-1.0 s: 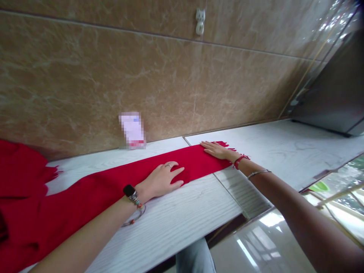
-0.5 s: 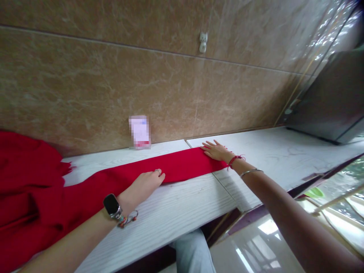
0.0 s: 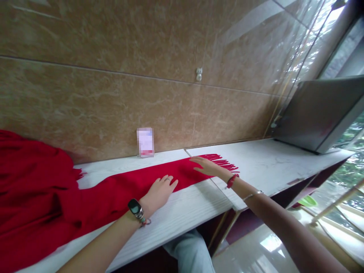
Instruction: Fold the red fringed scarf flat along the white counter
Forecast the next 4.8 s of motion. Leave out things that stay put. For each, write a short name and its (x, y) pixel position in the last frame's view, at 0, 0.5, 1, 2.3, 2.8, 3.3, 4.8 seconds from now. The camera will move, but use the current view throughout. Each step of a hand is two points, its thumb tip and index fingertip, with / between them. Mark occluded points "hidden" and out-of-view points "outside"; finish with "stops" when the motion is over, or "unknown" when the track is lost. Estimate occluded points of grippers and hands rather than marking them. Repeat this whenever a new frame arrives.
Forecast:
red fringed scarf: (128, 187) (130, 182) (128, 182) (129, 169) (127, 160) (134, 182) (138, 188)
left hand: (167, 188)/(178, 181) (166, 177)/(180, 173) unknown
right hand: (195, 168)/(190, 160) (207, 174)/(198, 172) (213, 167)/(208, 167) (220, 137)/(219, 139) (216, 132)/(211, 131) (233, 178)/(225, 179) (216, 152)/(213, 150)

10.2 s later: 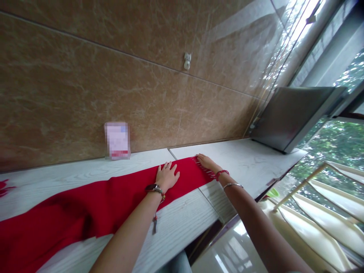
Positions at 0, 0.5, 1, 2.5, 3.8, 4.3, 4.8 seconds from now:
red fringed scarf: (105, 202) (104, 202) (84, 208) (70, 227) (65, 225) (64, 222) (67, 224)
left hand: (179, 172)/(176, 165) (176, 172)/(173, 166) (148, 188)/(147, 176) outside/(67, 238) (62, 272)/(90, 253) (77, 238)/(93, 228) (61, 260)/(81, 254)
right hand: (198, 157)/(194, 155) (186, 173)/(182, 166) (182, 171)/(177, 162) (137, 211)/(127, 198) (141, 205)/(133, 192) (100, 238)/(95, 231) (111, 235)/(103, 241)

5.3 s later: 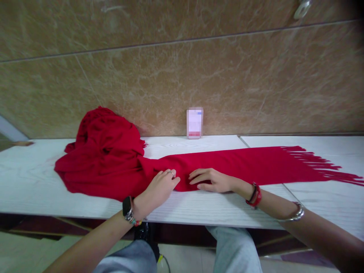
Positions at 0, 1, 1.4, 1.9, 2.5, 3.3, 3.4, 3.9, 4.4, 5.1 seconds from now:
left hand: (171, 182)/(177, 182) (182, 191)/(190, 179) (182, 191)/(190, 178) (177, 191)/(186, 179) (196, 178)/(195, 164) (211, 185)/(211, 169) (209, 187)/(213, 175) (203, 170)/(208, 169) (207, 175)/(209, 175) (210, 176)/(211, 177)
right hand: (198, 186)/(189, 185) (185, 152)/(182, 152) (182, 152)/(180, 152) (181, 152)/(180, 154) (199, 159)/(195, 149) (219, 168)/(212, 161) (219, 170)/(212, 165) (234, 182)/(230, 174) (235, 173)/(233, 175) (240, 173)/(237, 175)

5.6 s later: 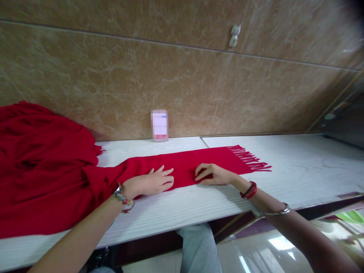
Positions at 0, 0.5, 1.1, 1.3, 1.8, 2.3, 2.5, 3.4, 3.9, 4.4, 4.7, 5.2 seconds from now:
red fringed scarf: (136, 168) (136, 164) (138, 166) (137, 166) (137, 168) (138, 169) (136, 168) (139, 168) (139, 170) (134, 169) (131, 170) (121, 184)
left hand: (171, 185)/(174, 185) (181, 171)/(186, 164) (193, 167)/(194, 158) (190, 166)/(190, 156) (190, 166)/(186, 154) unknown
right hand: (201, 184)/(195, 183) (202, 184)/(196, 183) (202, 168)/(202, 157) (202, 168)/(201, 158) (198, 161)/(193, 153) (215, 152)/(213, 145) (199, 158)/(195, 150) (205, 164)/(201, 154) (240, 161)/(236, 158) (192, 165)/(188, 157) (193, 165)/(188, 158) (129, 182)/(126, 168)

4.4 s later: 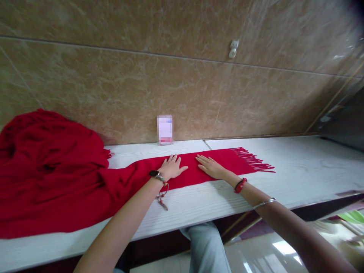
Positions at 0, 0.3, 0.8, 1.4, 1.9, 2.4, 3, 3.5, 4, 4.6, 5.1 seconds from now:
red fringed scarf: (142, 171) (140, 172) (132, 184) (128, 187) (126, 182) (128, 184) (132, 183) (133, 179) (136, 176) (139, 177) (139, 177)
left hand: (187, 168)/(181, 159) (166, 175)/(163, 164) (112, 181)/(120, 171) (101, 178)/(110, 173) (48, 178)/(67, 171) (97, 214)/(110, 180) (111, 200)/(130, 188) (124, 194)/(130, 195) (123, 189)/(133, 188) (117, 192)/(131, 189) (125, 199)/(143, 191)
right hand: (197, 166)/(193, 158) (198, 167)/(193, 160) (140, 182)/(136, 170) (143, 179)/(139, 169) (144, 179)/(140, 169) (145, 184)/(140, 173) (145, 188)/(140, 174) (146, 184)/(142, 174) (151, 196)/(144, 185) (168, 183)/(168, 186) (174, 185)/(168, 185)

